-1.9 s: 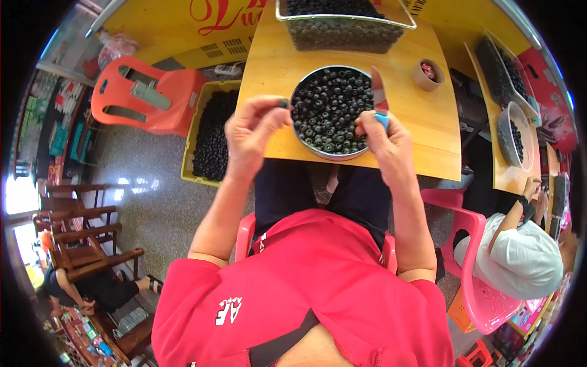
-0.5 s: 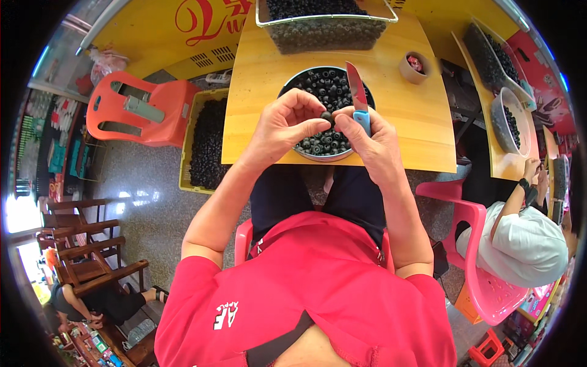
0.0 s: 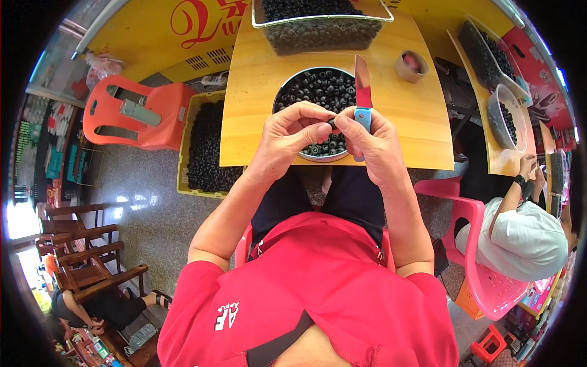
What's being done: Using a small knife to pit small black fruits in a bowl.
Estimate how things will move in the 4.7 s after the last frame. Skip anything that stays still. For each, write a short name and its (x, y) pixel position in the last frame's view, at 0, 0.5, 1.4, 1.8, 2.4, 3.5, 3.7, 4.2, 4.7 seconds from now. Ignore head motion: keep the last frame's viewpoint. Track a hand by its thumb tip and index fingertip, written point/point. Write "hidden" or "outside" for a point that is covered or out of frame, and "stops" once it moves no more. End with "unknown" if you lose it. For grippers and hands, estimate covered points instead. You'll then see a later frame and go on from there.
small knife with blue handle: (363, 105) (360, 105) (349, 105) (357, 105) (359, 105) (379, 106) (376, 105) (378, 107) (358, 107)
left hand: (327, 130)/(331, 116) (324, 126)/(327, 118) (320, 128)/(324, 119) (321, 129)/(324, 114) (320, 126)/(326, 115) (263, 116)/(265, 103) (330, 134)/(332, 125) (332, 127)/(333, 119) (329, 121)/(327, 107)
right hand: (343, 116)/(341, 119) (343, 116)/(340, 118) (341, 118)/(342, 115) (337, 115)/(333, 117) (341, 116)/(334, 118) (366, 113)/(362, 115) (364, 113)/(360, 115) (363, 116)/(359, 119) (340, 117)/(337, 118)

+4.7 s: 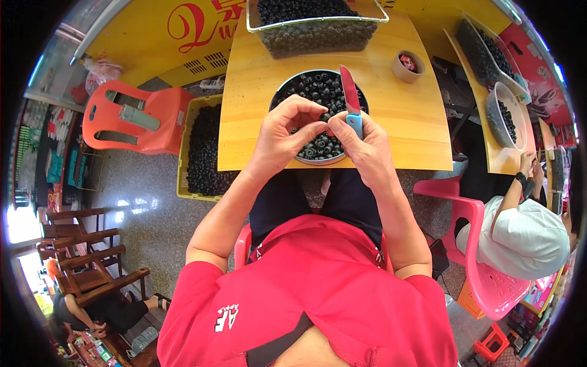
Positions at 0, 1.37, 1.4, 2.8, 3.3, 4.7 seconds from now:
small knife with blue handle: (353, 109) (333, 124) (333, 124) (332, 125) (335, 120) (326, 127)
small black fruit: (326, 118) (328, 119) (328, 119) (321, 126) (326, 135) (320, 123)
left hand: (324, 124)/(323, 110) (324, 128)/(325, 121) (323, 127)/(325, 121) (315, 133)/(319, 124) (319, 138)/(322, 129) (315, 130)/(319, 120)
right hand: (336, 120)/(332, 121) (342, 132)/(343, 122) (342, 132)/(343, 122) (336, 131)/(340, 127) (346, 129)/(345, 123) (332, 136)/(336, 125)

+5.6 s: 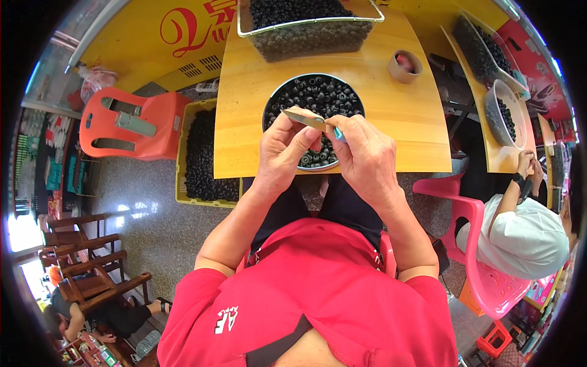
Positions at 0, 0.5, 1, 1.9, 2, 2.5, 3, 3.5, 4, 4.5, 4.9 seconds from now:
small knife with blue handle: (323, 125) (330, 116) (335, 117) (374, 111) (371, 112) (375, 120) (354, 114) (358, 111) (330, 132) (343, 120) (345, 116)
small black fruit: (317, 122) (314, 131) (314, 134) hidden hidden hidden hidden hidden hidden hidden hidden
small black fruit: hidden hidden hidden hidden hidden hidden (324, 127) (328, 128) (325, 127) (320, 142) (317, 133)
left hand: (314, 130)/(317, 121) (310, 133)/(314, 126) (312, 144)/(315, 130) (210, 140)/(208, 130) (260, 139)/(264, 130) (323, 145)/(326, 134) (321, 137)/(323, 119) (323, 136)/(326, 122) (321, 133)/(324, 126) (315, 145)/(320, 136) (313, 142)/(318, 126)
right hand: (333, 133)/(336, 123) (339, 126)/(340, 118) (326, 126)/(315, 131) (360, 119)/(354, 124) (358, 120)/(352, 125) (361, 129)/(354, 132) (332, 128)/(328, 124) (339, 123)/(333, 125) (339, 138)/(341, 128) (348, 128)/(349, 124) (328, 130)/(323, 132)

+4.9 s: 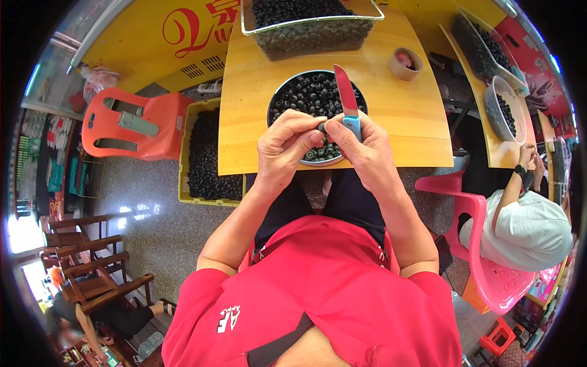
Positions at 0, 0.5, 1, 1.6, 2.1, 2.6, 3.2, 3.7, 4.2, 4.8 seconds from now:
small knife with blue handle: (349, 110) (326, 128) (329, 127) (320, 127) (344, 116) (343, 119) (359, 112) (358, 108) (355, 108) (362, 111)
left hand: (318, 136)/(323, 121) (315, 131)/(317, 121) (318, 128)/(321, 120) (306, 131)/(310, 122) (315, 136)/(318, 127) (312, 143)/(314, 131) (197, 158)/(189, 156) (307, 153)/(306, 145) (323, 138)/(327, 128) (326, 132)/(326, 118)
right hand: (333, 124)/(328, 126) (334, 133)/(335, 125) (341, 131)/(339, 120) (333, 132)/(332, 124) (336, 127)/(338, 124) (328, 130)/(326, 133) (347, 118)/(350, 124) (347, 116)/(347, 121) (346, 117)/(345, 123) (342, 121)/(337, 122)

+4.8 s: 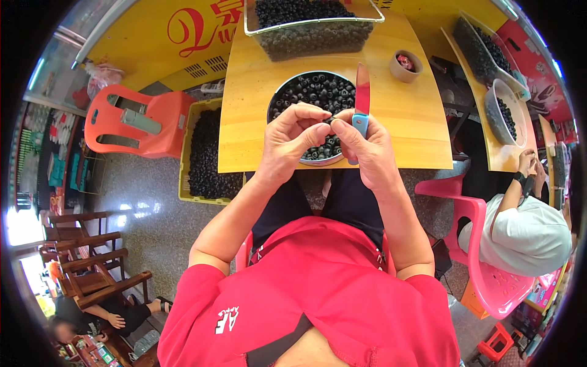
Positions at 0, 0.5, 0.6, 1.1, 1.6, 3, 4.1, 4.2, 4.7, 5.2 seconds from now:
small knife with blue handle: (361, 110) (364, 108) (360, 111) (334, 125) (342, 113) (367, 106) (354, 110) (356, 110) (357, 108) (328, 124)
left hand: (326, 130)/(326, 117) (327, 131)/(331, 117) (323, 130)/(326, 118) (324, 128)/(325, 118) (318, 131)/(320, 122) (232, 132)/(230, 123) (325, 132)/(322, 117) (324, 134)/(322, 117) (323, 133)/(326, 123) (316, 126)/(318, 118)
right hand: (341, 119)/(337, 121) (345, 117)/(340, 121) (347, 117)/(345, 117) (343, 132)/(345, 121) (341, 124)/(343, 120) (356, 112)/(352, 118) (335, 123)/(333, 122) (336, 122)/(334, 124) (338, 119)/(336, 124) (333, 130)/(337, 123)

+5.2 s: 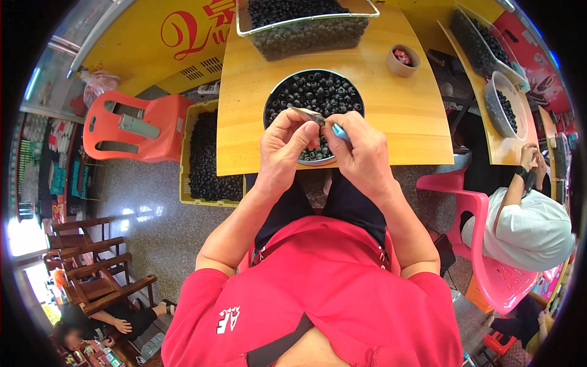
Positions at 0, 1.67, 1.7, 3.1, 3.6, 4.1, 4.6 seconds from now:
small knife with blue handle: (325, 123) (355, 105) (356, 105) (344, 107) (354, 110) (338, 114) (327, 126)
left hand: (312, 126)/(314, 117) (193, 166)/(186, 163) (191, 165)/(184, 162) (316, 136)/(318, 105) (321, 134)/(323, 113) (318, 132)/(320, 122) (317, 131)/(318, 121)
right hand: (330, 129)/(334, 122) (344, 113)/(340, 119) (345, 113)/(340, 119) (323, 121)/(324, 118) (332, 121)/(328, 115) (335, 126)/(336, 120) (338, 134)/(337, 122)

